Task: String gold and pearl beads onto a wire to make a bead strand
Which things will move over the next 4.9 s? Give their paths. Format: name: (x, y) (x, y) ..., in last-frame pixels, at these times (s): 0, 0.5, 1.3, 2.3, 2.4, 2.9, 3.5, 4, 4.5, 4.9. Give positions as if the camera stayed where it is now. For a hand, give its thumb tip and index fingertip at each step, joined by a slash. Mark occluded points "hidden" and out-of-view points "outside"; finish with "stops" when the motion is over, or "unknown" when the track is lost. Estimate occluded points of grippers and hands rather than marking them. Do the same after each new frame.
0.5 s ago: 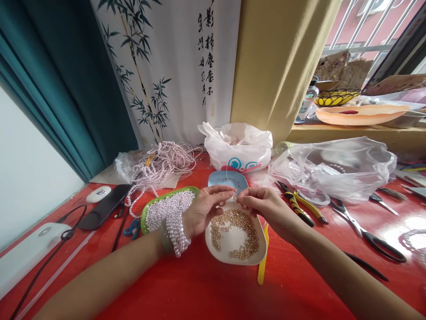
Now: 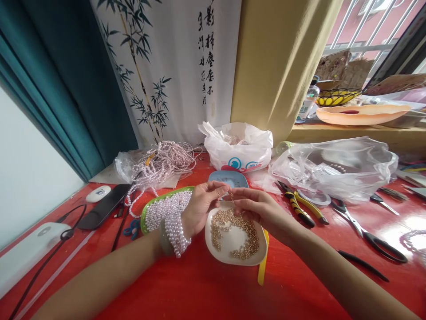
thin beading wire: (231, 193) (233, 195) (233, 193) (237, 198) (236, 197) (230, 198) (268, 180) (271, 178) (276, 168) (269, 162)
left hand: (229, 188)/(226, 188) (230, 189)/(230, 191) (238, 202)/(237, 192) (234, 196)/(232, 196) (231, 192)/(228, 193) (245, 215)/(242, 212) (241, 212)/(236, 211) (236, 217)/(233, 217) (230, 217)/(230, 216) (194, 190)/(196, 189)
right hand: (236, 200)/(231, 195) (242, 199)/(236, 198) (240, 196)/(237, 198) (240, 198)/(242, 205) (242, 199)/(244, 206) (235, 200)/(231, 197) (292, 157)/(290, 155) (298, 155)/(297, 154) (298, 155)/(295, 154) (276, 164)/(271, 159)

